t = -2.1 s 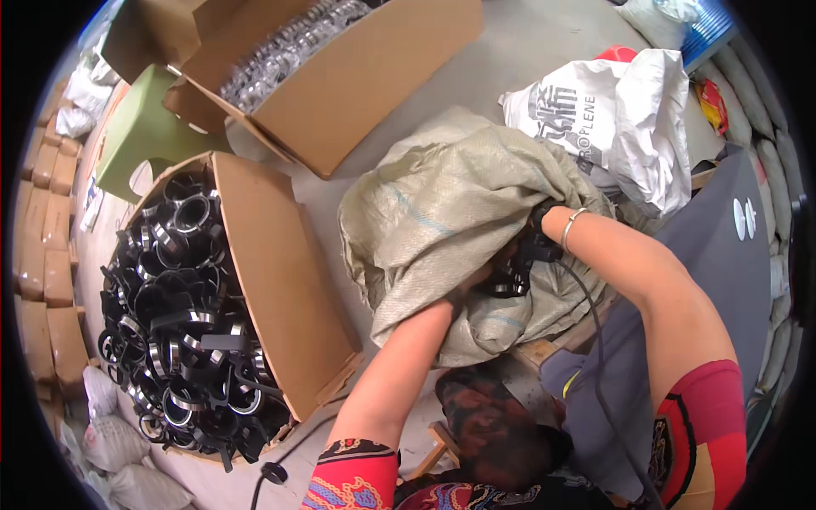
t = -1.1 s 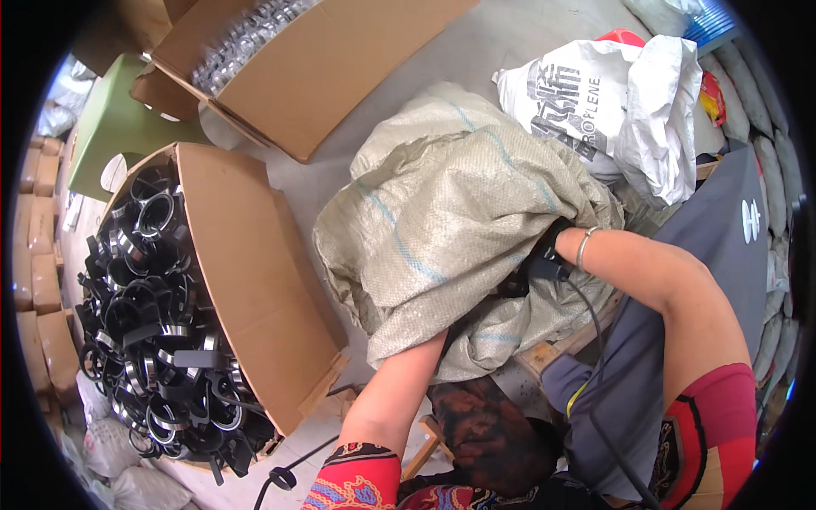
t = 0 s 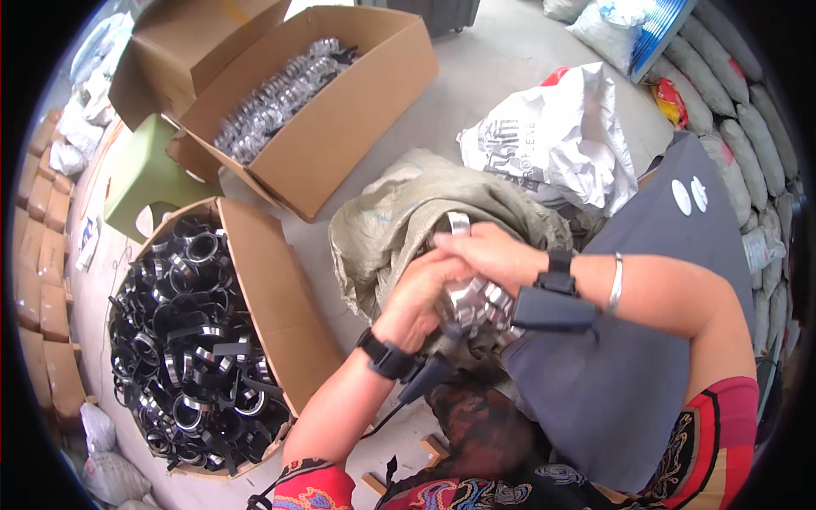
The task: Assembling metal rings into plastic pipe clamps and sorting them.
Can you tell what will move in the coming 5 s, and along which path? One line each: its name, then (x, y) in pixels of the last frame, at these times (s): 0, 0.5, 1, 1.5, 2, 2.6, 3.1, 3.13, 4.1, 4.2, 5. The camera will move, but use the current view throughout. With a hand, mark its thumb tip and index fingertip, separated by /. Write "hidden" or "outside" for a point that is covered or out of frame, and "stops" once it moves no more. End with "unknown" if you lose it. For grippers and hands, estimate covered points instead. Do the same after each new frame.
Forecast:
bunch of metal rings: (474, 301) (623, 333) (689, 409) (683, 411) (685, 419) (697, 408) stops
metal ring: hidden (582, 439) (582, 439) (582, 439) (582, 439) (582, 439) (582, 439) (435, 457) (442, 507) (437, 456) hidden
left hand: (472, 265)/(478, 253) (663, 298)/(667, 272) (707, 416)/(720, 387) (703, 428)/(707, 410) (730, 418)/(720, 415) (542, 390)/(544, 386) (411, 402)/(414, 393) (410, 401)/(412, 394) (407, 390)/(407, 388) (416, 399)/(418, 398) (450, 247)/(433, 229)
right hand: (442, 242)/(437, 258) (664, 265)/(633, 260) (712, 392)/(714, 376) (702, 408)/(702, 402) (703, 406)/(718, 381) (711, 400)/(726, 377) (730, 397)/(739, 378) (728, 392)/(737, 372) (619, 420)/(628, 400) (609, 426)/(619, 407) (590, 439)/(593, 430)

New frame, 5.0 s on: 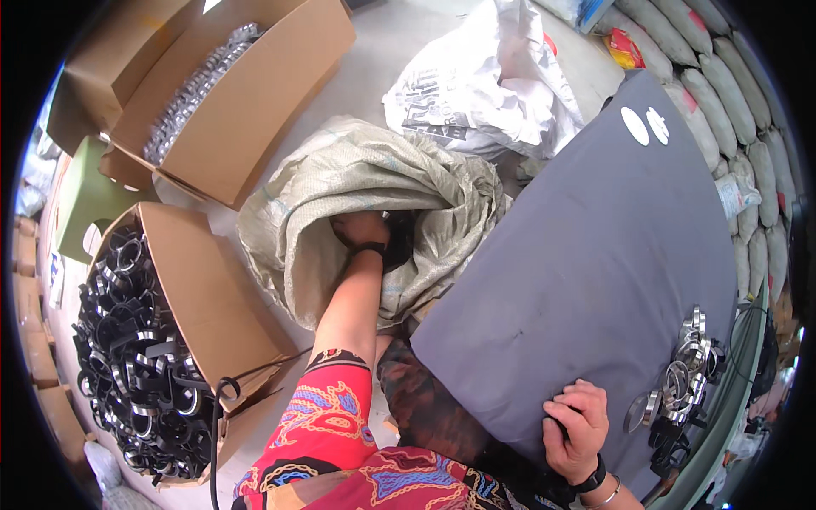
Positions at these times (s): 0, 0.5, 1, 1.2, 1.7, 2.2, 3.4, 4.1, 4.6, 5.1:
small bunch of metal rings: hidden hidden (378, 223) (365, 233) (295, 376) (653, 356) hidden hidden hidden hidden
black plastic pipe clamp: hidden hidden hidden hidden hidden hidden (638, 457) (555, 428) stops
metal ring: hidden hidden hidden hidden hidden hidden (654, 426) (649, 397) (613, 445) (622, 489)
left hand: (376, 214)/(356, 198) (378, 216)/(356, 203) (369, 215)/(363, 202) (346, 203)/(344, 188) (283, 308)/(346, 304) (669, 339)/(668, 332) (609, 480)/(586, 477) (523, 448)/(510, 444) (524, 444)/(507, 448) (519, 447)/(501, 450)
right hand: (547, 419)/(547, 409) (547, 416)/(547, 406) (546, 410)/(547, 403) (540, 410)/(541, 403) (533, 415)/(549, 397) (643, 384)/(655, 365) (601, 474)/(615, 478) (632, 403)/(632, 402) (610, 448)/(629, 430) (611, 476)/(637, 470)

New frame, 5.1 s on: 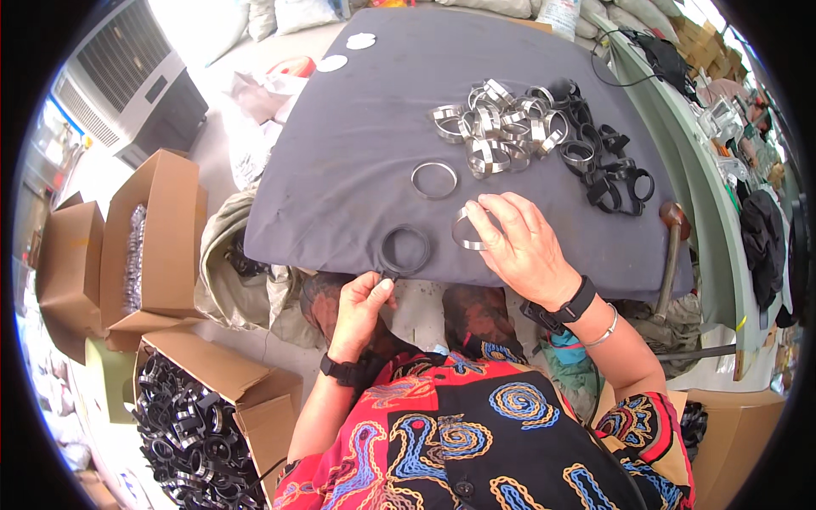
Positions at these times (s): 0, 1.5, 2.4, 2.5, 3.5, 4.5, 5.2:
black plastic pipe clamp: (404, 250) (401, 250) hidden hidden (383, 116) (376, 119) (376, 119)
metal ring: (473, 227) (402, 247) hidden hidden (386, 114) stops
black plastic pipe clamp: hidden hidden hidden hidden (611, 180) (385, 252) (383, 242)
metal ring: (433, 180) (433, 180) (433, 180) (433, 180) (433, 180) (430, 175) (438, 216)
left hand: (391, 281)/(389, 297) (400, 279)/(400, 294) (394, 285)/(398, 294) (390, 287)/(395, 296) (370, 118)/(363, 133) (387, 285)/(388, 293) (379, 274)/(385, 291)
right hand: (492, 238)/(473, 203) (428, 264)/(389, 236) (371, 261)/(363, 229) (363, 262)/(356, 234) (598, 199)/(599, 196) (419, 190)/(437, 143) (459, 239)/(463, 202)

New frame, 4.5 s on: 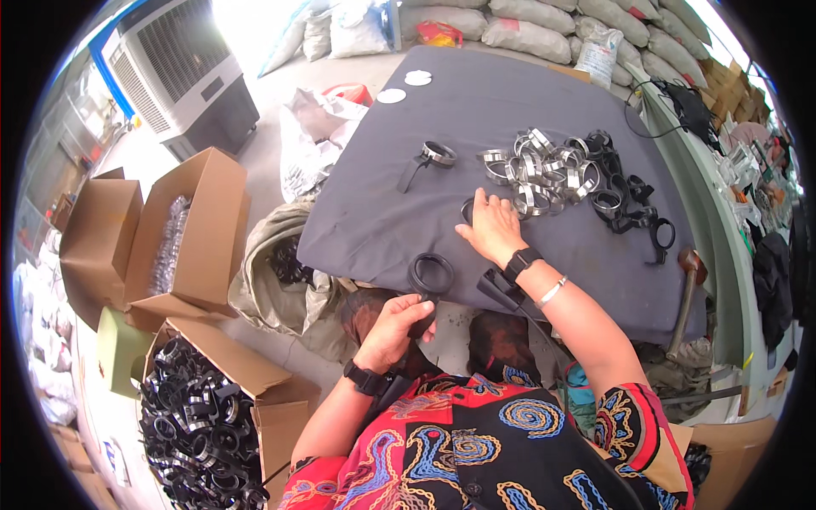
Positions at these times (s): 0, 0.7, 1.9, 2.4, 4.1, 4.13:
black plastic pipe clamp: (431, 274) (428, 266) (439, 269) (440, 269) (448, 179) (448, 177)
metal ring: (474, 212) (480, 247) (492, 254) (493, 261) (452, 178) (451, 177)
left hand: (429, 303)/(429, 311) (422, 294)/(424, 311) (423, 295)/(426, 308) (426, 294)/(427, 310) (430, 180)/(423, 201) (428, 176)/(422, 197)
right hand: (464, 224)/(484, 183) (497, 270)/(503, 237) (487, 276)/(492, 227) (508, 282)/(477, 246) (539, 203)/(543, 197) (543, 206)/(546, 201)

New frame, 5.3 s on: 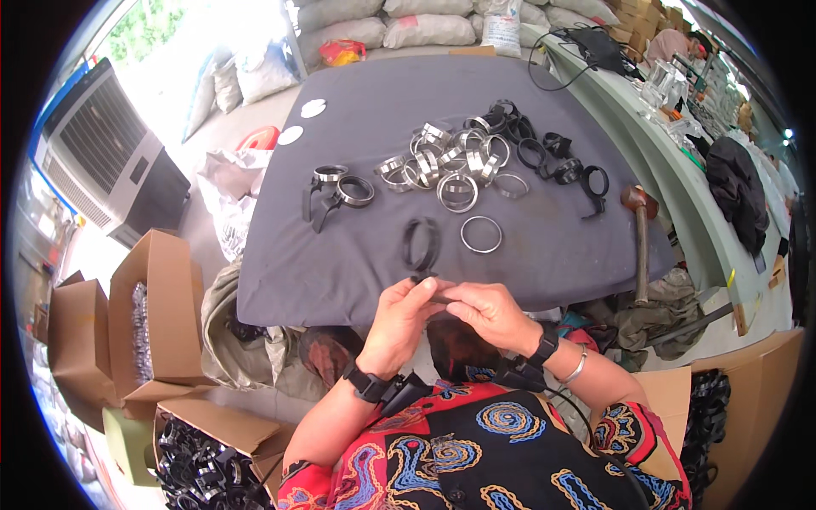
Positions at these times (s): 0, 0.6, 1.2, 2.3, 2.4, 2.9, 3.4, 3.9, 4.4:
black plastic pipe clamp: (421, 245) (384, 304) hidden (369, 232) (363, 219) (366, 211) stops
metal ring: (481, 233) (459, 240) (377, 302) (373, 231) (366, 218) (370, 209) stops
black plastic pipe clamp: (595, 182) (595, 182) (595, 182) (595, 182) (595, 182) (595, 182) (559, 202) (387, 278) (371, 294)
metal ring: (510, 185) (510, 185) (510, 185) (514, 186) (504, 190) (563, 229) (545, 233) (522, 238) (491, 244)
left hand: (430, 281)/(446, 281) (371, 331)/(376, 341) unknown
right hand: (454, 302)/(448, 288) (463, 261)/(459, 223) (408, 307)/(364, 298) (514, 198)/(515, 197) (513, 200)/(516, 197) (586, 200)/(601, 206) (566, 222)/(572, 206) (536, 232)/(559, 209) (509, 255)/(493, 216)

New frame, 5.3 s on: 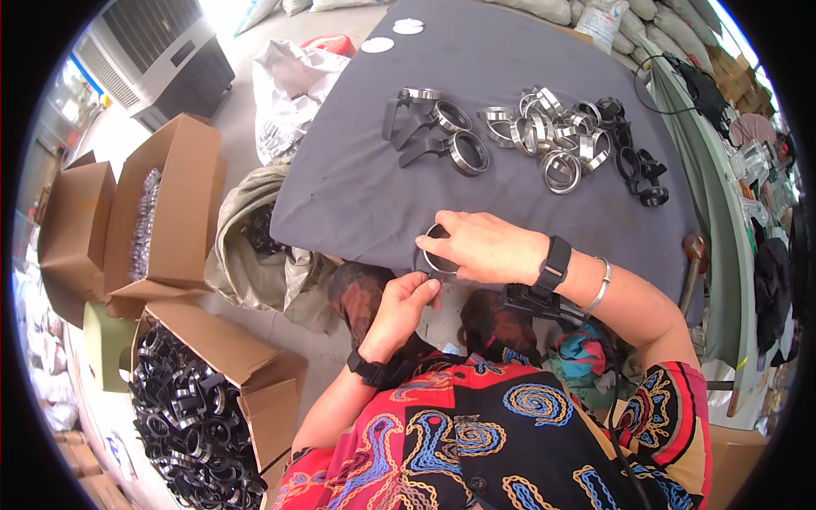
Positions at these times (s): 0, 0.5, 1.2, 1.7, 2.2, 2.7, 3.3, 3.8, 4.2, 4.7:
black plastic pipe clamp: (433, 255) (428, 215) (445, 113) (452, 174) (475, 152) (481, 181) stops
metal ring: (442, 249) (429, 215) (447, 115) (453, 177) (479, 155) (484, 181) stops
black plastic pipe clamp: hidden hidden hidden (600, 122) (589, 161) (498, 253) (453, 241) (513, 196) (461, 198) (427, 209)
metal ring: (561, 171) (561, 171) (561, 171) (561, 171) (561, 171) (561, 171) (570, 164) (518, 240) (481, 243) (517, 242)
metal ring: (561, 175) (561, 175) (561, 175) (561, 175) (561, 175) (561, 175) (569, 168) (524, 238) (593, 223) (610, 235)
left hand: (436, 283)/(442, 294) (405, 244)/(401, 265) (416, 124)/(415, 133) (421, 169)/(421, 157) (471, 158)/(469, 128) (466, 258)/(457, 260) (437, 276)/(436, 288) (488, 232)/(501, 238) (425, 237)/(444, 245) (404, 261)/(430, 250)
right hand: (464, 269)/(426, 239) (485, 156)/(481, 135) (587, 95)/(589, 95) (610, 118)/(610, 117) (605, 199)/(614, 184) (607, 201)/(610, 187) (548, 180)/(556, 178) (528, 261)/(535, 257) (579, 233)/(587, 227) (548, 243)/(522, 243)

